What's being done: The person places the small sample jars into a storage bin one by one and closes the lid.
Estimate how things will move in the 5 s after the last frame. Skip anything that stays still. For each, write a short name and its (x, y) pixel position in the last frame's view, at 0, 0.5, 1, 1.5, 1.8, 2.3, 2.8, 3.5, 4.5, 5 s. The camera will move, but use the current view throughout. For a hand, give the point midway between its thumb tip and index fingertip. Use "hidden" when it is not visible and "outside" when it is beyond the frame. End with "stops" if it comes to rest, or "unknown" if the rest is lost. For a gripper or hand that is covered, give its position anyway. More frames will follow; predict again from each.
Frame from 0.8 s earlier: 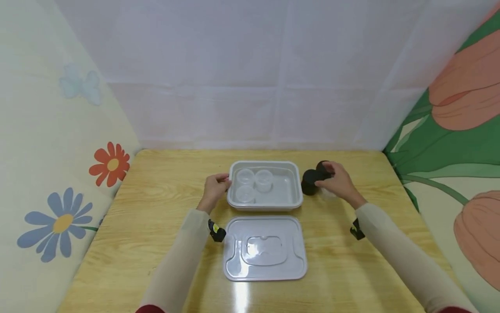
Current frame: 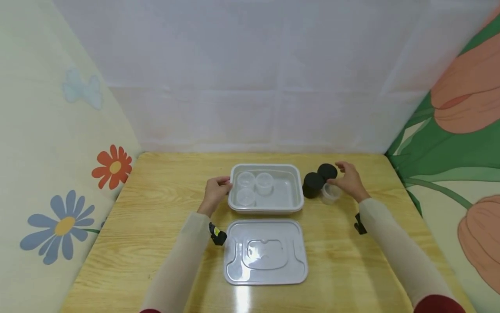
black sample jar: (327, 173) (326, 172) (327, 173) (333, 172) (339, 171) (343, 166) (333, 164) (305, 170) (275, 190) (270, 193)
right hand: (324, 172) (321, 171) (318, 171) (325, 170) (331, 168) (335, 161) (326, 159) (298, 167) (265, 187) (261, 192)

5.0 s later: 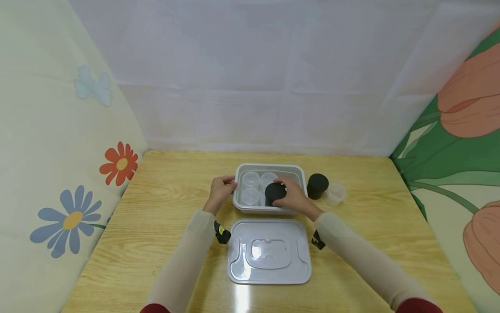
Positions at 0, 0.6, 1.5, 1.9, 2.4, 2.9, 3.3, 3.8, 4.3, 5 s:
right hand: (265, 192) (260, 193) (260, 194) (262, 194) (269, 190) (284, 185) (301, 180) (320, 180) (329, 183) (325, 188)

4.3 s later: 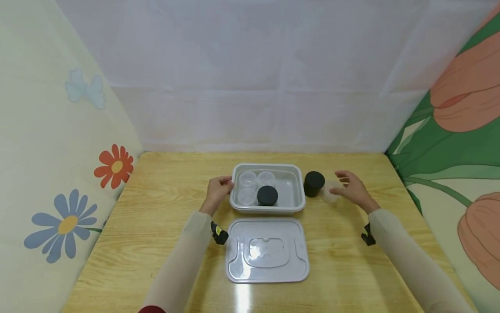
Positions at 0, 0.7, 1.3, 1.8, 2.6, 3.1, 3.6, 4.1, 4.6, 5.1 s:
clear sample jar: (331, 191) (332, 191) (333, 190) (336, 185) (335, 170) (320, 164) (304, 163) (291, 169) (290, 174) (289, 176)
right hand: (325, 181) (321, 186) (322, 186) (327, 180) (323, 166) (308, 159) (292, 159) (280, 165) (279, 170) (277, 173)

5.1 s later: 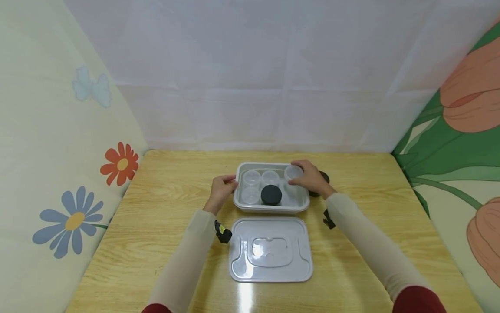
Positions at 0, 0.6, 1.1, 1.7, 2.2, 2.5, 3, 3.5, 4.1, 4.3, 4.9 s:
right hand: (282, 172) (278, 175) (277, 177) (279, 176) (287, 171) (298, 169) (308, 172) (308, 176) (307, 178) (307, 178) (311, 170)

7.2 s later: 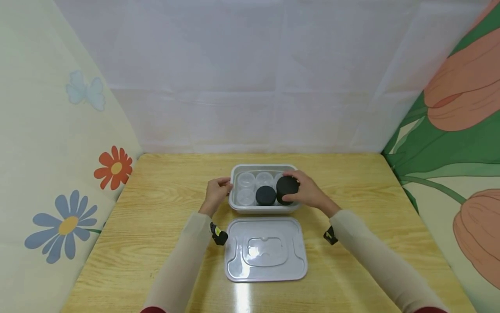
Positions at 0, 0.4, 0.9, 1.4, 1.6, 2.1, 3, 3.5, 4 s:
left hand: (224, 182) (223, 182) (224, 182) (223, 182) (223, 182) (222, 182) (211, 192) (209, 206) (208, 217)
right hand: (275, 185) (275, 189) (275, 193) (275, 193) (275, 193) (276, 191) (293, 189) (300, 200) (298, 218)

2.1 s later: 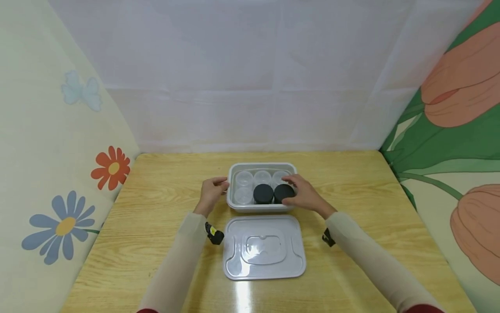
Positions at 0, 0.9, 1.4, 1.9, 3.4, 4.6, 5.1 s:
white storage bin lid: (264, 247) (264, 247) (264, 247) (264, 247) (263, 246) (266, 229) (267, 218)
left hand: (219, 181) (209, 191) (207, 205) (206, 216) (217, 232) (211, 218) (211, 209)
right hand: (274, 190) (291, 188) (298, 198) (296, 216) (293, 235) (302, 219) (304, 209)

